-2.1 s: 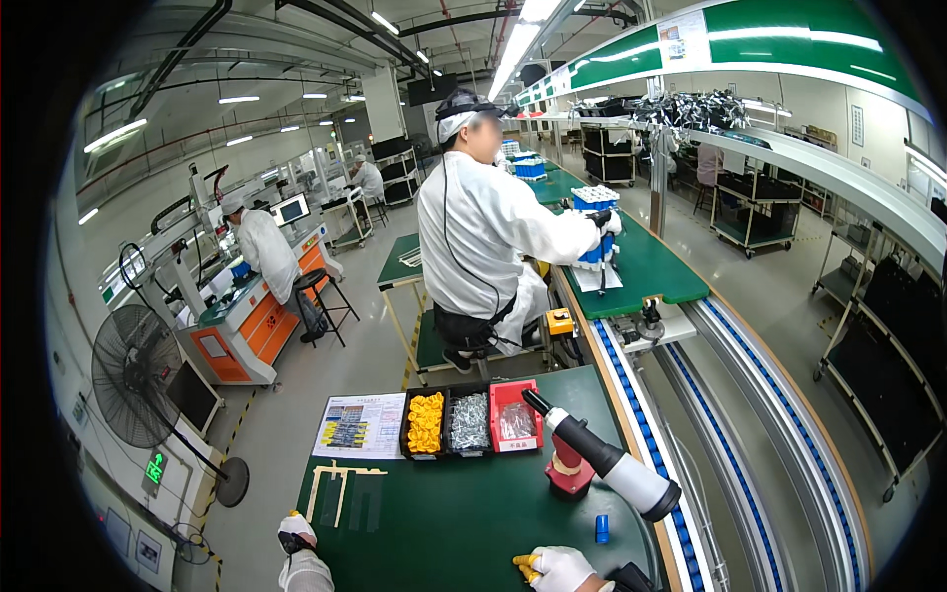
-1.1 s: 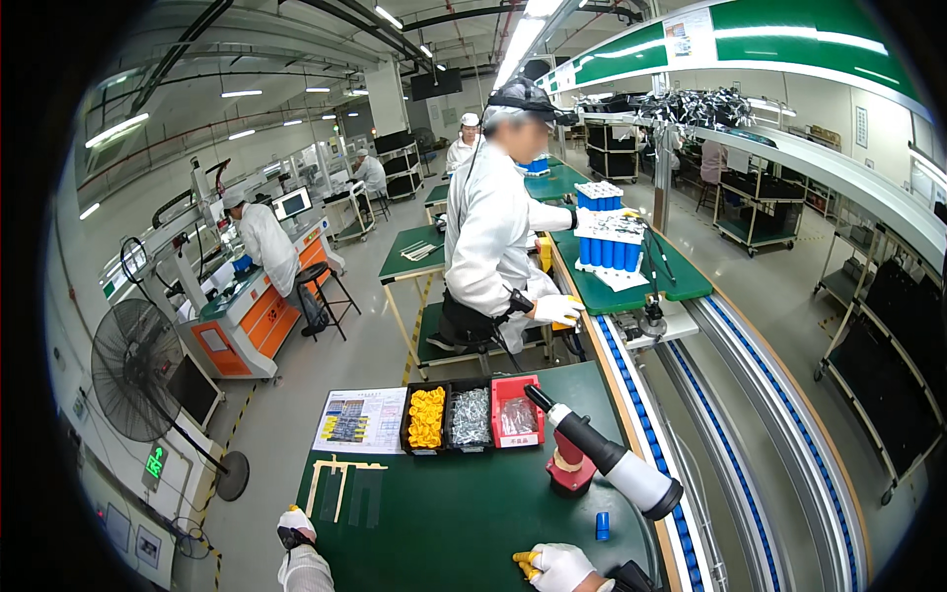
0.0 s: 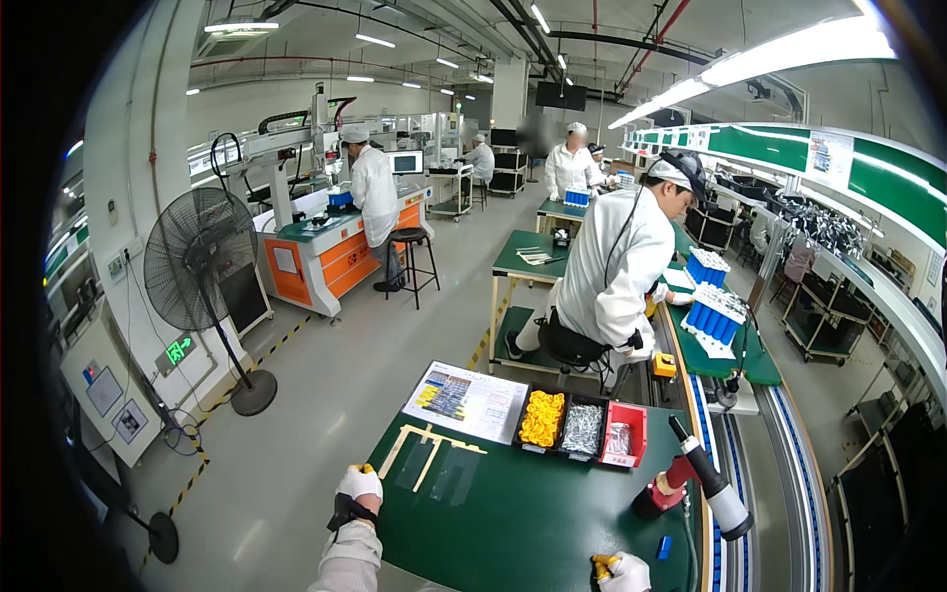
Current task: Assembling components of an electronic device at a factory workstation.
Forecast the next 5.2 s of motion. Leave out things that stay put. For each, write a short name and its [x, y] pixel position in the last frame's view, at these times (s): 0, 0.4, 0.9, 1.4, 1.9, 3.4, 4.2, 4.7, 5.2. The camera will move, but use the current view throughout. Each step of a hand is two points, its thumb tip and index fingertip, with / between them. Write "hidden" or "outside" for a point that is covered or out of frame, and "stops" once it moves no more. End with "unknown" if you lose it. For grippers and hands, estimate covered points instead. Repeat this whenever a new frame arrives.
left hand: [366, 467]/[360, 471] [374, 473]/[362, 467] [449, 555]/[449, 539] [451, 554]/[453, 550] [444, 555]/[449, 551] [445, 562]/[451, 556] [440, 557]/[448, 549] stops
right hand: [600, 564]/[601, 565] [616, 577]/[615, 574] [624, 583]/[620, 577] [621, 585]/[620, 577] stops

